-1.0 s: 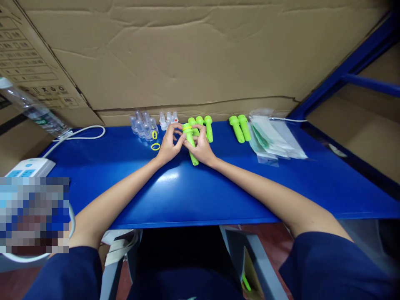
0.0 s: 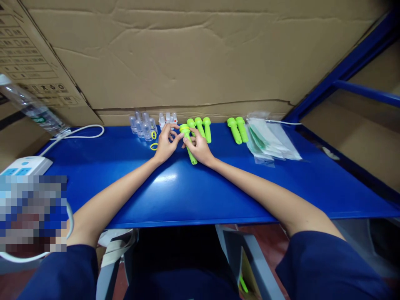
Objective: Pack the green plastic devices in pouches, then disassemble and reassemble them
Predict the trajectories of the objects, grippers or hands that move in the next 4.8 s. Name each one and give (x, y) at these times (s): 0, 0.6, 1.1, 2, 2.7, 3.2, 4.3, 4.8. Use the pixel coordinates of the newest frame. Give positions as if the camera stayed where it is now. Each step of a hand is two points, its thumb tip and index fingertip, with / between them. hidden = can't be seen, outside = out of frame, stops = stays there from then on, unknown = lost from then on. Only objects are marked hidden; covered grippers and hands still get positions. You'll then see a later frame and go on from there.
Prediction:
left hand: (185, 134)/(179, 129) (187, 136)/(182, 137) (185, 135)/(181, 129) (186, 136)/(180, 132) stops

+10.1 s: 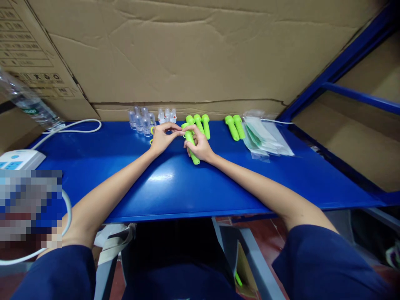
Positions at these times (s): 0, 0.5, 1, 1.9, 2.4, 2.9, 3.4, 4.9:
left hand: (186, 132)/(182, 132) (187, 129)/(183, 125) (187, 129)/(183, 128) (187, 128)/(183, 124) (184, 127)/(180, 121) (181, 125)/(181, 122) (181, 126)/(181, 122) (180, 123)/(180, 127)
right hand: (183, 142)/(183, 132) (181, 139)/(189, 124) (180, 140)/(190, 128) (180, 136)/(189, 124) (182, 136)/(189, 123) (180, 137)/(187, 126) (180, 137)/(186, 125) (178, 141)/(186, 129)

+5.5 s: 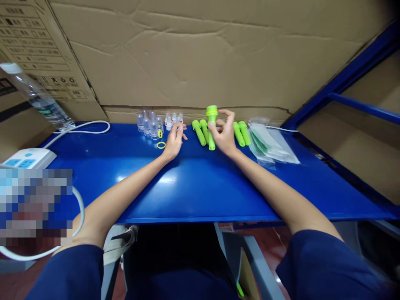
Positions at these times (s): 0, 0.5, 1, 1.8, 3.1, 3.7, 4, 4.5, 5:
green plastic flashlight: (212, 127) (222, 130) (220, 132) stops
green plastic flashlight: (239, 135) (239, 135) (239, 135) (236, 134) (239, 127) (206, 142) (204, 147) (201, 149) (203, 151)
yellow ring: (212, 112) (224, 120) (220, 126) stops
yellow ring: (161, 145) (161, 145) (161, 145) (161, 145) hidden (184, 128) (186, 130) (184, 137) (187, 137)
left hand: (181, 124)/(185, 126) (182, 125)/(189, 130) (185, 127)/(190, 134) (185, 142)/(183, 136) (176, 134)/(174, 133) (181, 122)/(180, 127) (188, 130)/(182, 129) (187, 135)/(186, 133) (182, 138)/(191, 133)
right hand: (207, 123)/(216, 114) (220, 125)/(229, 117) (227, 122)/(235, 113) (233, 127)/(240, 116) (230, 124)/(239, 111) (195, 141)/(190, 122) (193, 144)/(186, 124) (193, 148)/(185, 131) (194, 148)/(188, 126)

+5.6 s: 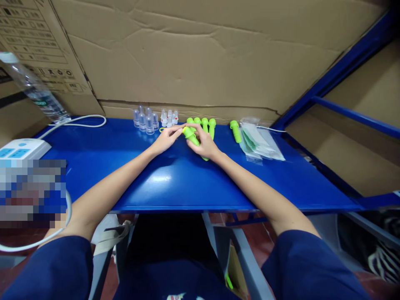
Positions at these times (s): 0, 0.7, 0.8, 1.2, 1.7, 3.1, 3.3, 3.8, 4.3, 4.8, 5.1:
left hand: (185, 130)/(190, 128) (188, 131)/(189, 125) (188, 132)/(189, 126) (188, 129)/(191, 123) (188, 130)/(193, 123) (190, 134)/(192, 123) (190, 134)/(194, 122) (191, 133)/(192, 121) (192, 133)/(193, 123) (189, 134)/(195, 125) (188, 133)/(187, 117)

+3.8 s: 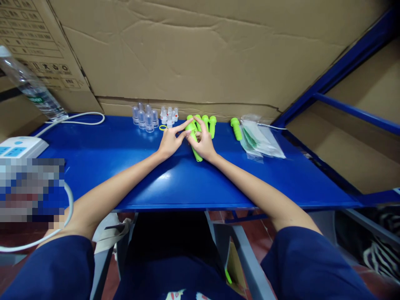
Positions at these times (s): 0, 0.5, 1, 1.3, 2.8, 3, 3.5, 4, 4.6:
left hand: (191, 131)/(192, 118) (192, 131)/(193, 120) (189, 131)/(195, 122) (188, 130)/(187, 114) (191, 129)/(186, 130) (191, 129)/(186, 126) (190, 129)/(187, 127) (190, 129)/(188, 129) (189, 128)/(190, 126)
right hand: (184, 133)/(188, 121) (184, 134)/(188, 123) (184, 133)/(190, 124) (184, 133)/(189, 123) (185, 132)/(191, 125) (185, 132)/(192, 124) (185, 132)/(193, 124) (184, 133)/(190, 125) (193, 129)/(187, 128)

